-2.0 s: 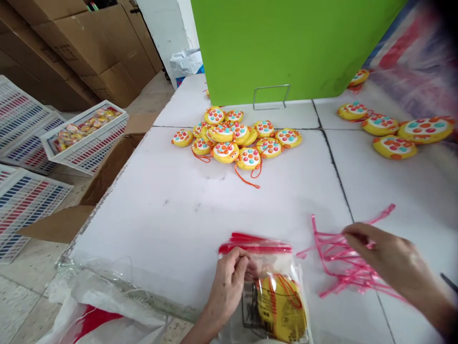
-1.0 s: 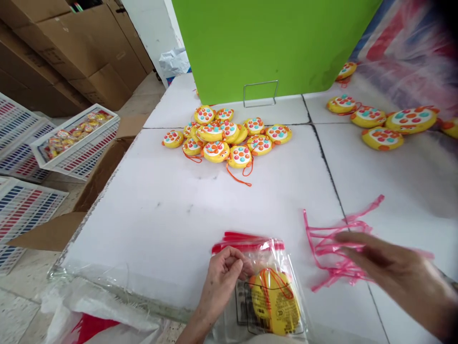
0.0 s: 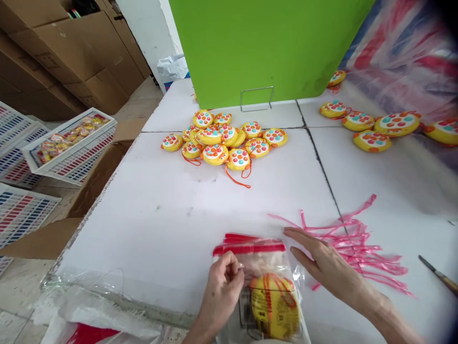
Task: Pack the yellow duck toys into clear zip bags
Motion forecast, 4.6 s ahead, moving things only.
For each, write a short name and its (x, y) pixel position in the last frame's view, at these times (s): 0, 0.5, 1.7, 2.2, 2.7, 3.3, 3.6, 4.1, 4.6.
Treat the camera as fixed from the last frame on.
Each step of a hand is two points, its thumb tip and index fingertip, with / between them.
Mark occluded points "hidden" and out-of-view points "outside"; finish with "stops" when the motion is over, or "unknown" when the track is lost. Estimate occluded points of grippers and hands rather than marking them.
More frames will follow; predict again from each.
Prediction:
yellow duck toy: (275, 138) (275, 138) (275, 138) (275, 138) (275, 138) (275, 138) (269, 138) (296, 165) (287, 249)
right hand: (299, 250)/(286, 236) (346, 219)/(330, 215) (384, 204)/(372, 207) (374, 209)/(357, 199) (370, 209)/(354, 197) (311, 173)/(308, 156) (266, 144)/(265, 133) (307, 175)/(293, 159) (292, 261)/(290, 242)

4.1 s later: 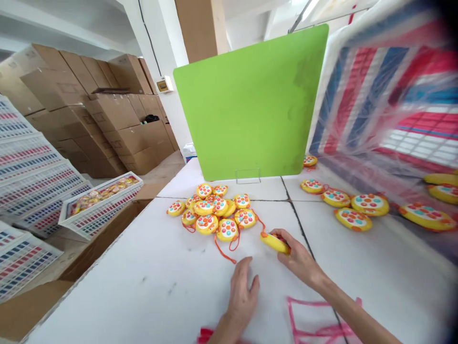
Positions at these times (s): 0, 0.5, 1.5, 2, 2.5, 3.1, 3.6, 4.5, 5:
yellow duck toy: (275, 243) outside outside outside outside outside outside outside outside
left hand: (253, 280)/(252, 260) outside outside outside outside outside outside outside outside
right hand: (284, 255)/(270, 237) outside outside outside outside/(255, 343) outside/(256, 338) outside outside unknown

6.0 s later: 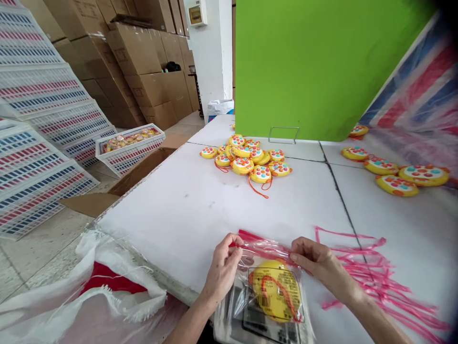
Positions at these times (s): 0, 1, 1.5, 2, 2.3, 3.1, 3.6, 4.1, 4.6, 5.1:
yellow duck toy: (276, 290) (182, 187) hidden hidden hidden hidden hidden hidden hidden hidden
clear zip bag with red strip: (270, 291) (176, 191) hidden hidden hidden hidden hidden hidden hidden hidden
yellow duck toy: (261, 174) (261, 174) (258, 171) (283, 198) (292, 212) (294, 282) (285, 251) (284, 258) (277, 280) (274, 273)
clear zip bag with red strip: hidden (257, 262) (257, 262) (257, 262) (257, 262) (257, 262) (257, 262) (267, 299) (269, 299) (268, 296)
yellow duck toy: (281, 169) (281, 169) (281, 169) (256, 181) stops
left hand: (243, 245)/(243, 246) (162, 189)/(165, 184) unknown
right hand: (290, 252)/(296, 260) (271, 207)/(265, 205) (252, 173)/(253, 168) (284, 204)/(279, 196) (292, 222)/(289, 209) (306, 298)/(299, 267) (298, 263)/(296, 239) (299, 263)/(294, 242) (288, 265)/(274, 250) (288, 264)/(274, 248)

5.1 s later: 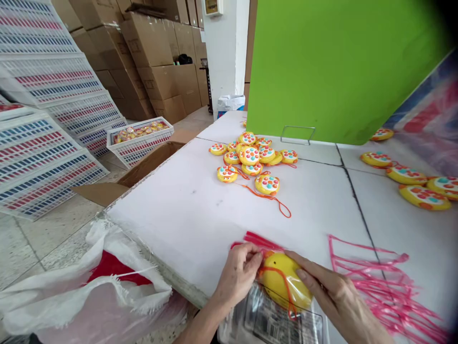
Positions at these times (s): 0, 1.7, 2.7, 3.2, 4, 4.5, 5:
yellow duck toy: (286, 281) (282, 312) (281, 306) (167, 143) hidden hidden hidden
clear zip bag with red strip: (278, 304) (278, 307) (275, 304) (163, 144) hidden hidden hidden
yellow duck toy: (268, 183) (268, 183) (268, 183) (268, 183) (282, 182) (307, 218) (308, 275)
left hand: (265, 252)/(265, 262) (260, 255)/(261, 258) (249, 259)/(239, 264) (173, 171)/(164, 166) (283, 277)/(279, 267) (277, 282)/(280, 276) (267, 276)/(271, 250)
right hand: (301, 272)/(285, 254) (350, 285)/(344, 277) (338, 267)/(325, 256) unknown

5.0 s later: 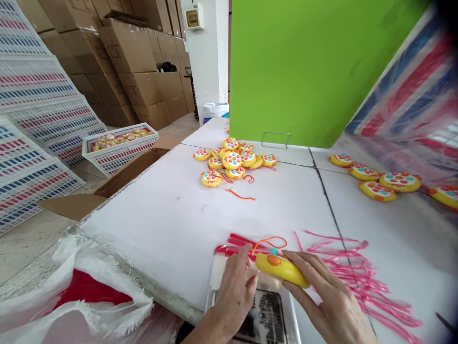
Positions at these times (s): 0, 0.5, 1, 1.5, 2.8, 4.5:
yellow duck toy: (282, 269) (282, 257) (290, 274) (296, 278) (269, 310) (268, 305)
left hand: (250, 276)/(252, 250) (255, 271)/(259, 282) (247, 280)/(252, 275) (257, 271)/(262, 280) (245, 248)/(245, 261) (242, 257)/(244, 258)
right hand: (289, 281)/(283, 253) (295, 263)/(284, 253) (302, 284)/(301, 268) (312, 282)/(297, 275) (269, 272)/(285, 295) (315, 266)/(310, 262)

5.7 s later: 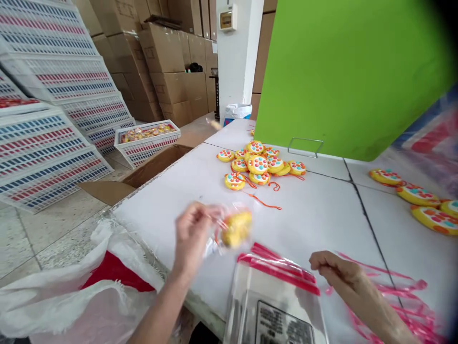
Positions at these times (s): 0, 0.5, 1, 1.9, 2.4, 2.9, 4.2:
yellow duck toy: (237, 228) (162, 155) hidden hidden hidden hidden hidden
clear zip bag with red strip: (229, 229) (161, 155) hidden hidden hidden hidden hidden
yellow duck toy: (235, 181) (231, 180) (239, 194) (312, 283) (322, 296) (325, 297) (327, 321)
left hand: (213, 218)/(210, 219) (282, 285)/(283, 278) (288, 286)/(288, 275) (299, 287)/(293, 260) (293, 297)/(314, 280) (284, 291)/(293, 259) (290, 298)/(294, 307)
right hand: (320, 268)/(314, 273) (234, 195)/(231, 183) (238, 199)/(235, 190) (309, 293)/(310, 268) (313, 307)/(313, 282) (320, 315)/(328, 299) (347, 322)/(326, 299)

